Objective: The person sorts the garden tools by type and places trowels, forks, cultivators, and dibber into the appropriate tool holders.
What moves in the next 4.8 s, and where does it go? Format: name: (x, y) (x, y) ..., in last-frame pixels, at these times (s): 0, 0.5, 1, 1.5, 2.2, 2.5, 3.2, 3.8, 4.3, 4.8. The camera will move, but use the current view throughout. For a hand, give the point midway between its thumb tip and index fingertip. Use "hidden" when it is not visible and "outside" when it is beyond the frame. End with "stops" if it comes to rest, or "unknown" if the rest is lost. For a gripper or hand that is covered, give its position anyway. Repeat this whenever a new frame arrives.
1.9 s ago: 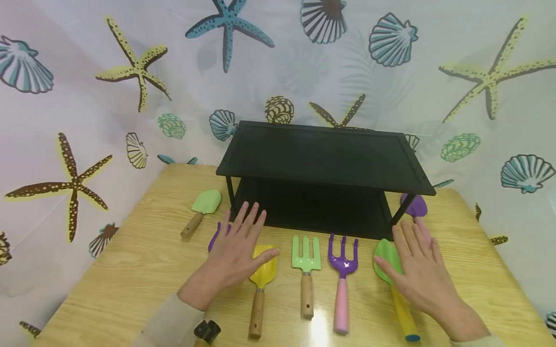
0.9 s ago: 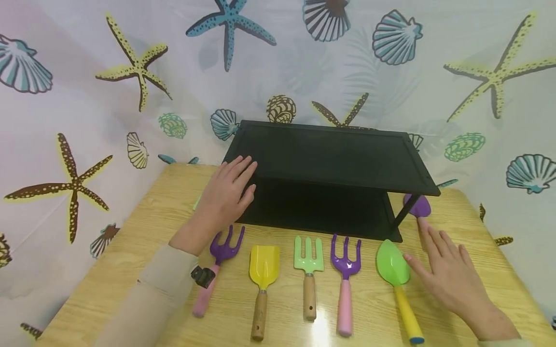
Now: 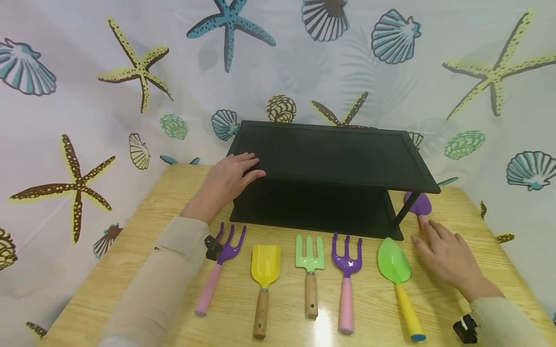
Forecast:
purple trowel with pink handle: (422, 214) (422, 214) (422, 214) (419, 214) (421, 214) (425, 211) (434, 198) (452, 176) (442, 158) (416, 152)
right hand: (412, 225) (412, 223) (409, 221) (410, 222) (414, 223) (417, 221) (427, 211) (444, 190) (434, 175) (411, 169)

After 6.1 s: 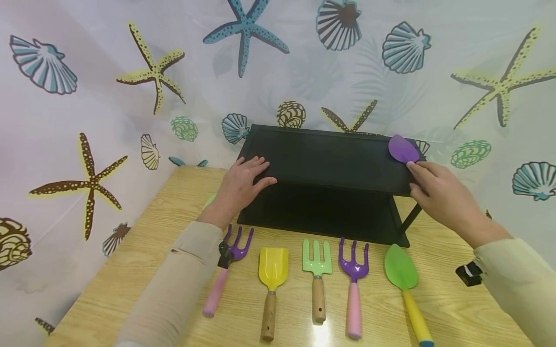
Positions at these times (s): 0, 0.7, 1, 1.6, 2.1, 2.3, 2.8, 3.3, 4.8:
green trowel with yellow handle: (405, 289) (405, 289) (405, 289) (405, 289) (405, 289) (405, 289) (405, 289) (406, 287) (416, 282)
right hand: (405, 174) (426, 186) (435, 198) (435, 229) (425, 260) (416, 271) (401, 290) (393, 302) (415, 293)

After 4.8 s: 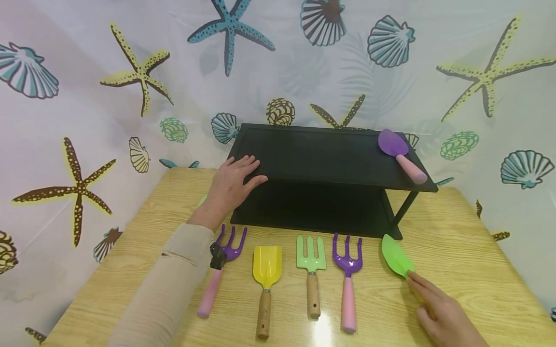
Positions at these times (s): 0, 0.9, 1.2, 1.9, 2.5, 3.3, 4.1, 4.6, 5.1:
green trowel with yellow handle: (407, 275) (439, 250) (447, 241) (457, 220) (465, 193) (438, 162) (376, 150) (355, 149) (348, 148)
right hand: (407, 285) (434, 260) (440, 250) (450, 229) (458, 203) (432, 175) (372, 163) (350, 164) (340, 165)

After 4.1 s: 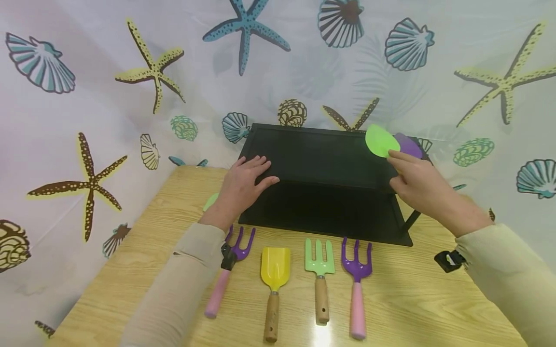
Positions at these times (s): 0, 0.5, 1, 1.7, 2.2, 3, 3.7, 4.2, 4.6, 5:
green trowel with yellow handle: (392, 154) (369, 153) (361, 151) stops
right hand: (386, 167) (363, 168) (353, 168) (351, 167) (351, 161) (369, 175) (380, 209) (375, 238) (369, 254) (357, 273)

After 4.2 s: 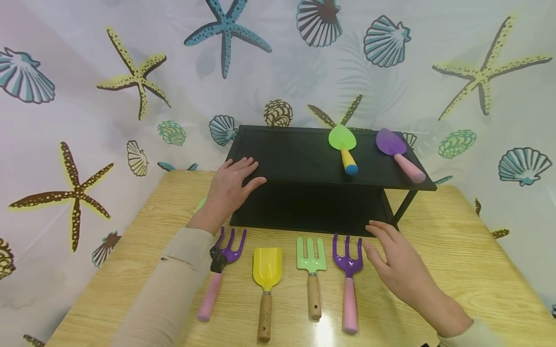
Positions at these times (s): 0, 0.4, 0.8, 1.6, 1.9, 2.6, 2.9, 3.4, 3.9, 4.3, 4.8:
purple garden fork with pink handle: (348, 275) (348, 275) (348, 275) (349, 273) (350, 272) (357, 271) (360, 270) (360, 264) (369, 246) (372, 234) (373, 219)
right hand: (362, 233) (356, 249) (346, 268) (334, 292) (339, 294) (356, 285) (359, 285) (363, 280) (369, 262) (371, 248) (370, 233)

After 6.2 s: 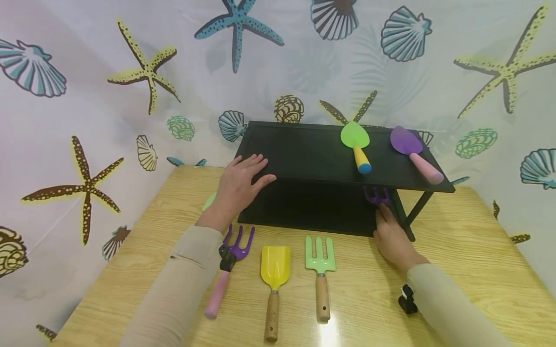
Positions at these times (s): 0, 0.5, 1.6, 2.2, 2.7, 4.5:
right hand: (375, 217) (372, 215) (367, 242) (356, 261) (337, 275) (331, 278)

